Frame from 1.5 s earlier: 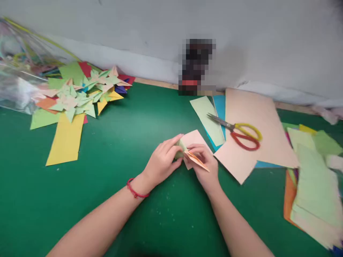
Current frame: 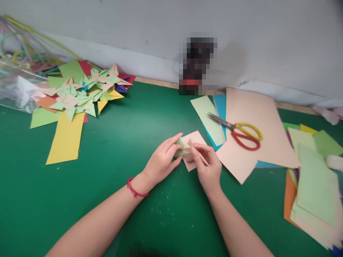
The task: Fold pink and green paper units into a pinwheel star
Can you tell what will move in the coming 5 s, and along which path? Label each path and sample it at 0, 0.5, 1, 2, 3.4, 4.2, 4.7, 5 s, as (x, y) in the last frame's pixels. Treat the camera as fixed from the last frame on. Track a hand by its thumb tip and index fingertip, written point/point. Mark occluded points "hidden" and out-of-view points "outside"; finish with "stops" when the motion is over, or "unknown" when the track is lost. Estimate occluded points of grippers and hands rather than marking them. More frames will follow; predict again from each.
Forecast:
green folded paper unit: (181, 148) (181, 148) (181, 148) (181, 148) (182, 148) (181, 148) (182, 142) (174, 142)
pink folded paper unit: (198, 153) (195, 152) (195, 152) (196, 154) (195, 153) (195, 153) (193, 151) (182, 152)
left hand: (180, 155)/(184, 152) (180, 156)/(184, 152) (180, 156)/(184, 149) (180, 156)/(185, 148) (180, 155)/(186, 148) (183, 155)/(185, 139) (169, 138)/(178, 136) (178, 145)/(179, 141)
right hand: (194, 152)/(194, 147) (193, 152)/(192, 150) (192, 152)/(192, 150) (191, 153)/(191, 150) (189, 153)/(190, 151) (189, 153)/(191, 149) (196, 155)/(195, 153) (189, 159)/(184, 156)

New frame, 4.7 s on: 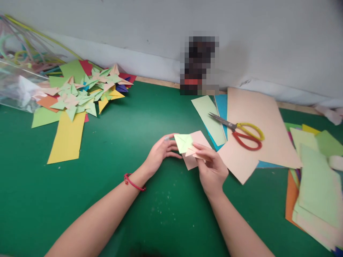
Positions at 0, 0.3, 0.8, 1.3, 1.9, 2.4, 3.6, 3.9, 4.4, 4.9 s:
green folded paper unit: (183, 142) (175, 142) (174, 142) (175, 143) (176, 144) (179, 146) (181, 148) stops
pink folded paper unit: (193, 151) (182, 151) (181, 152) (183, 153) (183, 153) (187, 154) (191, 154) (193, 155) (191, 153) (189, 153)
left hand: (169, 138)/(179, 136) (179, 144)/(179, 141) (177, 143)/(177, 141) (177, 145)/(178, 142) (178, 146)/(179, 143) (181, 149)/(181, 145) (181, 150)/(183, 150) (181, 151)/(184, 152) (179, 147)/(180, 150) (181, 148)/(179, 151)
right hand: (196, 155)/(196, 153) (190, 159)/(185, 155) (183, 160)/(182, 151) (188, 156)/(187, 154) (187, 157)/(184, 154) (188, 156)/(189, 155) (191, 155)/(188, 152) (190, 154)/(190, 153) (189, 154)/(192, 149) (190, 153)/(190, 154)

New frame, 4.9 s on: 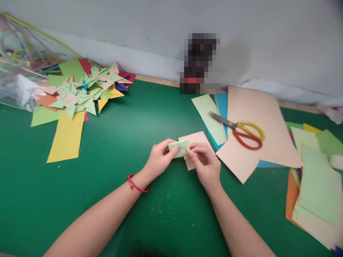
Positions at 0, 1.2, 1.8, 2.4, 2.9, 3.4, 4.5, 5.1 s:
green folded paper unit: (180, 148) (183, 146) (178, 144) (178, 145) (178, 145) (179, 147) (193, 141) (195, 146)
pink folded paper unit: (189, 152) (189, 152) (186, 154) (185, 157) (184, 158) (184, 160) (184, 155) (185, 156)
left hand: (181, 147)/(179, 150) (181, 146)/(184, 142) (178, 143)/(183, 144) (177, 141)/(181, 140) (177, 142)/(180, 143) (178, 143)/(180, 145) (187, 155)/(187, 148) (186, 154)/(188, 156)

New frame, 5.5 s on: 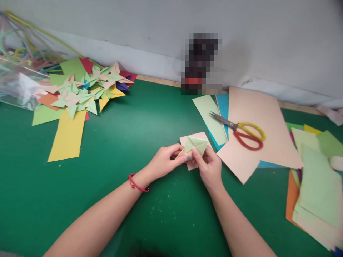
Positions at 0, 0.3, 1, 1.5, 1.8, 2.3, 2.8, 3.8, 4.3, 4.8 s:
left hand: (190, 157)/(188, 157) (188, 155)/(186, 159) (187, 154)/(188, 156) (186, 153)/(184, 157) (185, 153)/(184, 157) (184, 151)/(181, 159) (188, 155)/(180, 162) (188, 160)/(187, 163) (187, 160)/(188, 163) (188, 154)/(188, 163)

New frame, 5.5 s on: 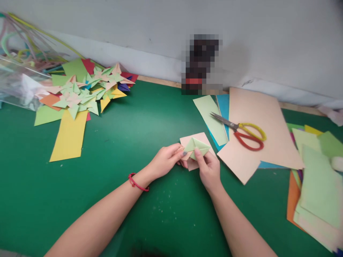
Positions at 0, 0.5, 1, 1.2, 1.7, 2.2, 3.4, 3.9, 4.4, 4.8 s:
green folded paper unit: (197, 148) (197, 148) (196, 149) (196, 149) (198, 150) (197, 152) (203, 150) (204, 152) (204, 151) (208, 150)
left hand: (187, 152)/(187, 158) (187, 153)/(188, 157) (188, 155)/(186, 160) (188, 155)/(185, 161) (190, 159)/(188, 162) (189, 159)/(189, 163) (189, 157)/(186, 163) (189, 157)/(187, 162) (189, 155)/(184, 161) (187, 153)/(183, 159)
right hand: (196, 151)/(191, 156) (193, 154)/(191, 155) (192, 154)/(190, 155) (190, 153)/(190, 157) (191, 154)/(191, 156) (191, 155)/(191, 156) (194, 153)/(195, 154) (189, 155)/(189, 162) (190, 154)/(189, 154) (192, 152)/(192, 155)

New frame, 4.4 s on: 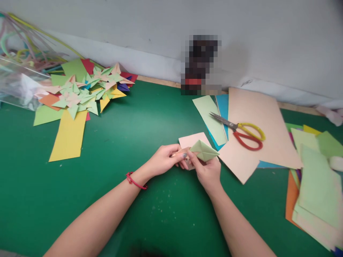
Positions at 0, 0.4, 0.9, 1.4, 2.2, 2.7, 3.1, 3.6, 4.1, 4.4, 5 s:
pink folded paper unit: (183, 153) (188, 152) (190, 150) (189, 151) (185, 155) (182, 158) (181, 158) (186, 154) stops
right hand: (189, 154)/(188, 154) (191, 151)/(192, 155) (194, 149)/(196, 157) (194, 149)/(196, 159) (188, 154)/(191, 160) (186, 155)/(191, 162) (185, 156)/(190, 164) (190, 153)/(193, 160) (194, 149)/(197, 156) stops

